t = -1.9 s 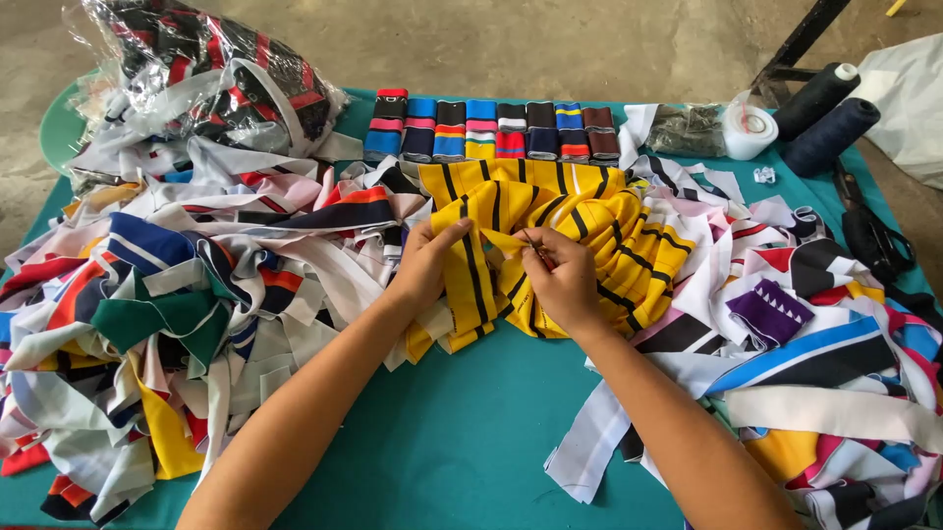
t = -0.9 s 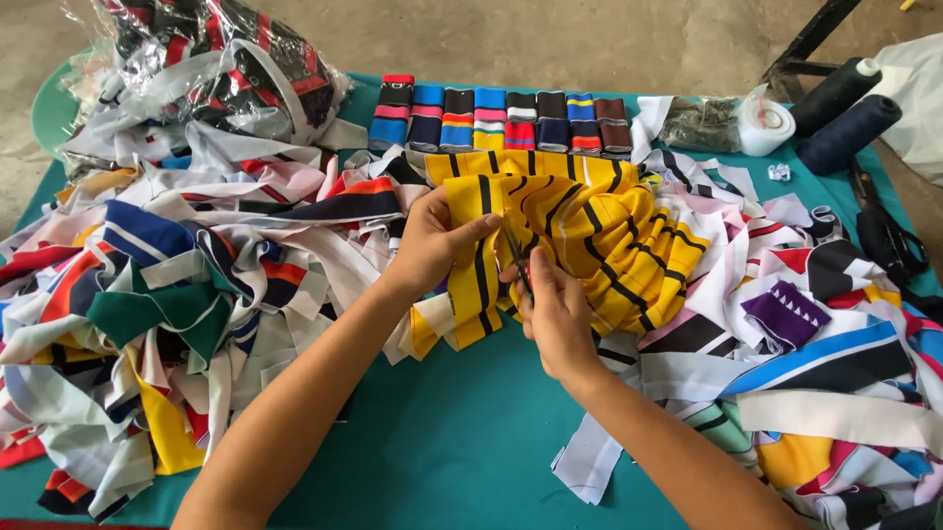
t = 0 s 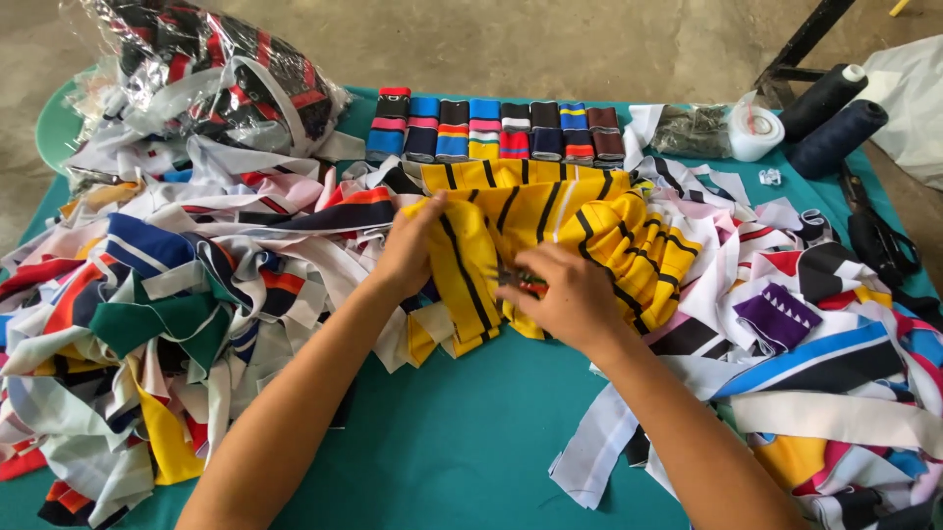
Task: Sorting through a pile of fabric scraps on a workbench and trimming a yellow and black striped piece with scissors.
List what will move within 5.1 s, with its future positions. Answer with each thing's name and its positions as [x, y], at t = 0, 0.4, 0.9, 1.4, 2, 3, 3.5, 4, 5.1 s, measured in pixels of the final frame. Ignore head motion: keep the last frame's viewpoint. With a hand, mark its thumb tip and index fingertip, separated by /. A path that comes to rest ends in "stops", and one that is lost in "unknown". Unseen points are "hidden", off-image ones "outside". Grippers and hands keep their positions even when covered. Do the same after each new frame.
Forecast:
small thread snips: [522, 280] [577, 252] [614, 237] [562, 249] [511, 270] [531, 276] [532, 276] [532, 273] [539, 271]
left hand: [452, 182]/[452, 201] [410, 175]/[434, 190] [453, 179]/[480, 201] [507, 229]/[517, 233] [499, 225]/[494, 201] [518, 254]/[508, 222] [522, 256]/[514, 225] [522, 257]/[516, 228] [529, 269]/[523, 235]
right hand: [502, 289]/[515, 263] [552, 270]/[559, 249] [581, 208]/[574, 206] [528, 254]/[532, 248] [526, 264]/[499, 292] [542, 260]/[518, 297] [543, 260]/[521, 295] [544, 258]/[525, 299] [552, 258]/[527, 293]

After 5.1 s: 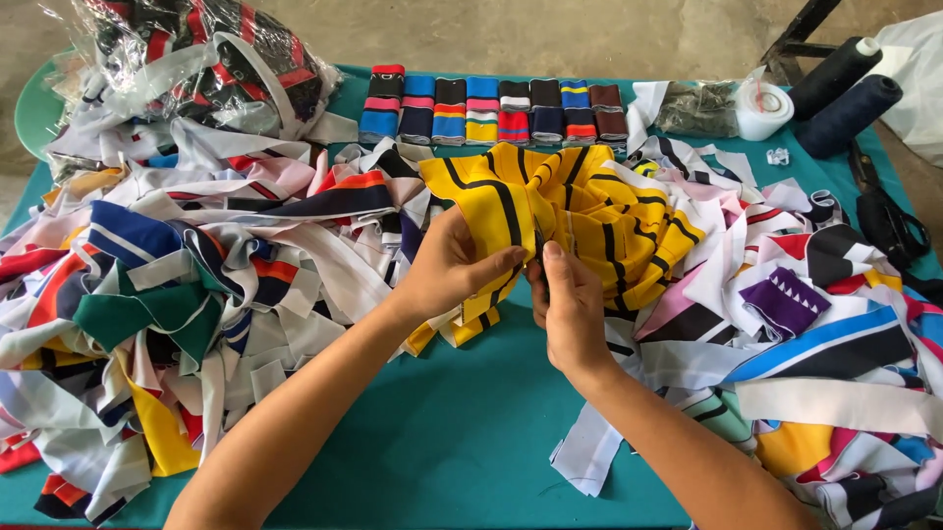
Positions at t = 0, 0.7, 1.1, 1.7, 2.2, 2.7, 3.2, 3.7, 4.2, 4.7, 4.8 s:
left hand: [529, 256]/[523, 221] [532, 261]/[527, 223] [530, 259]/[526, 224] [538, 267]/[532, 234] [536, 270]/[530, 231] [533, 281]/[535, 231] [533, 289]/[534, 241] stops
right hand: [553, 244]/[527, 281] [552, 246]/[527, 279] [551, 244]/[528, 280] [555, 244]/[531, 280] [559, 243]/[533, 279] [559, 241]/[535, 282] [558, 234]/[542, 282] [561, 235]/[556, 289] stops

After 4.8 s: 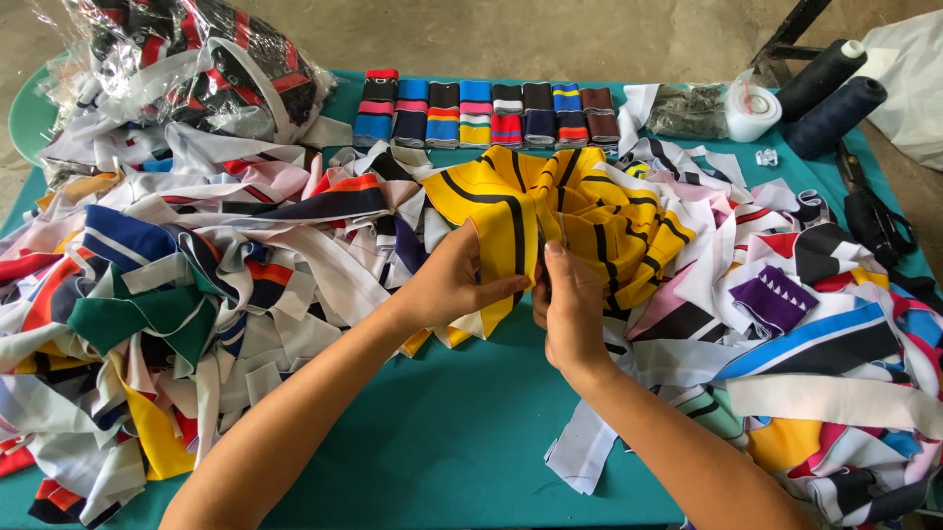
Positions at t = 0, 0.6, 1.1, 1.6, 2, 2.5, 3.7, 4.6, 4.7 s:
yellow and black striped fabric: [557, 224] [557, 224] [557, 224] [556, 224] [558, 224] [557, 223] [536, 220] [539, 216] [536, 211]
left hand: [528, 294]/[530, 240] [528, 294]/[532, 245] [527, 297]/[530, 251] [528, 297]/[531, 252] [524, 294]/[529, 246] [521, 292]/[525, 238] [483, 218]/[484, 225] [512, 267]/[501, 231] [519, 272]/[515, 244]
right hand: [551, 242]/[548, 287] [555, 242]/[536, 280] [556, 241]/[532, 280] [553, 240]/[535, 279] [554, 242]/[529, 275] [551, 240]/[525, 274] [532, 256]/[533, 234] [515, 246]/[526, 198] [504, 257]/[508, 209]

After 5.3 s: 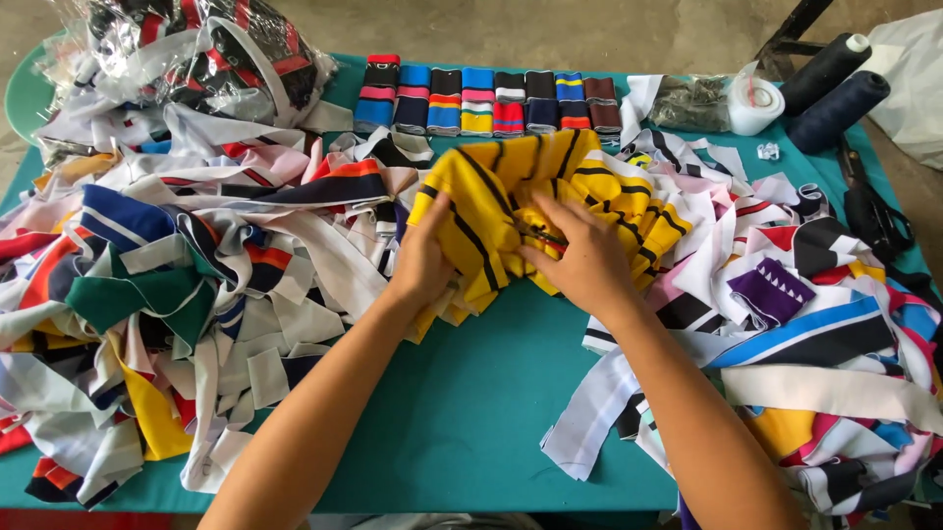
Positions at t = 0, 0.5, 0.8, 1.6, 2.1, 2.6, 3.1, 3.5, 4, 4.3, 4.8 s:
small thread snips: [545, 236] [616, 211] [604, 212] [596, 204] [606, 207] [508, 248] [511, 248] stops
left hand: [450, 190]/[460, 184] [417, 177]/[420, 172] [478, 199]/[476, 180] [481, 209]/[477, 202] [467, 218]/[473, 194] [478, 224]/[469, 182] [501, 247]/[487, 212] [502, 242]/[486, 207] [502, 240]/[488, 209] [508, 257]/[491, 216] [510, 260]/[491, 214]
right hand: [524, 245]/[532, 192] [606, 212]/[601, 198] [576, 196]/[610, 158] [575, 196]/[577, 191] [593, 194]/[582, 197] [518, 229]/[531, 296] [518, 224]/[519, 288] stops

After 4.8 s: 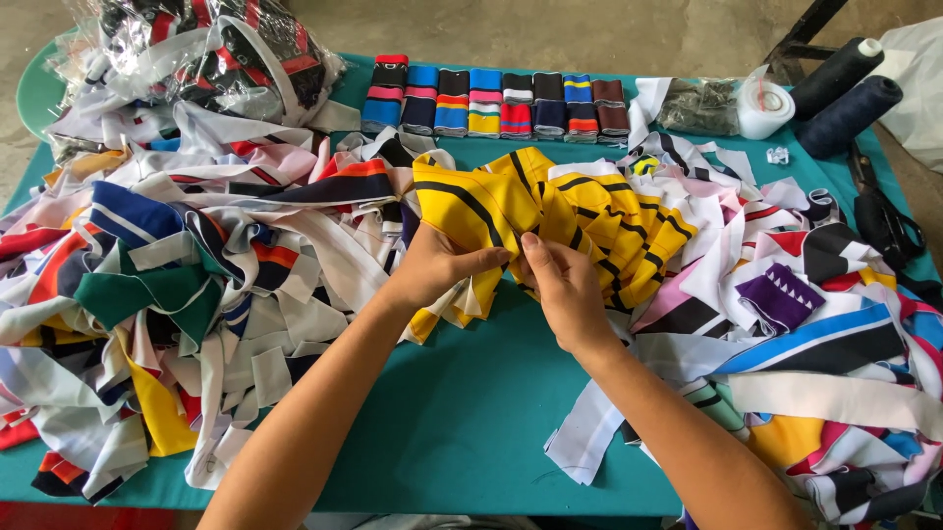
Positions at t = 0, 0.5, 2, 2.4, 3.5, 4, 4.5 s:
left hand: [517, 261]/[498, 214] [520, 259]/[499, 213] [521, 286]/[511, 224] [517, 287]/[510, 228] [516, 296]/[513, 241] stops
right hand: [530, 229]/[526, 281] [529, 230]/[523, 279] [531, 223]/[536, 280] [530, 223]/[538, 281] [529, 219]/[544, 277] [534, 231]/[533, 282] [534, 235]/[530, 281]

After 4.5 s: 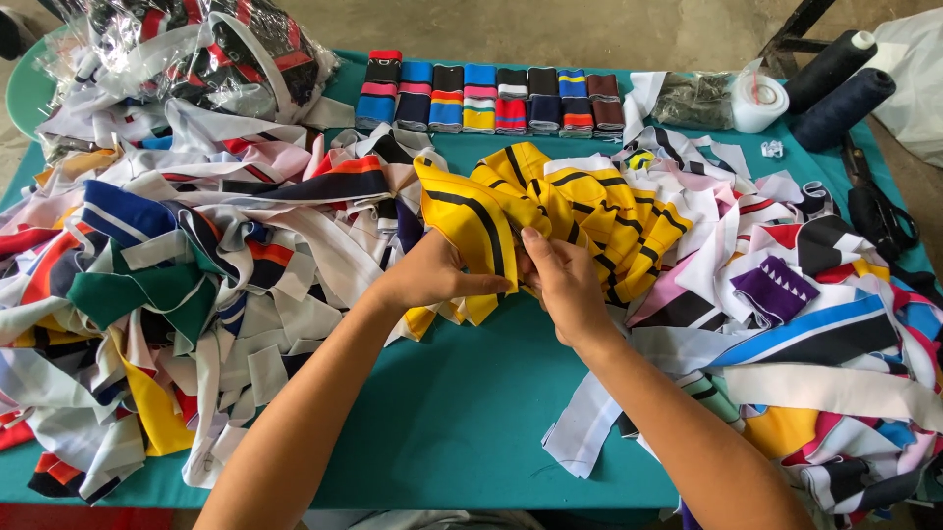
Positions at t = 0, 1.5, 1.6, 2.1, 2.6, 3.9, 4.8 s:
yellow and black striped fabric: [545, 212] [531, 221] [532, 223] [527, 218] [517, 240] [518, 253] [522, 256]
small thread snips: [525, 255] [581, 242] [585, 231] [624, 218] [579, 236] [548, 230] [604, 225]
left hand: [508, 293]/[512, 239] [495, 260]/[495, 208] [493, 251]/[491, 202] [435, 169]/[445, 179] [434, 168]/[430, 173] [486, 220]/[480, 237] [487, 218]/[484, 242]
right hand: [529, 231]/[525, 276] [537, 238]/[547, 259] [548, 232]/[573, 236] [603, 211]/[593, 202] [549, 241]/[562, 191] [541, 240]/[546, 218] [536, 276]/[552, 214]

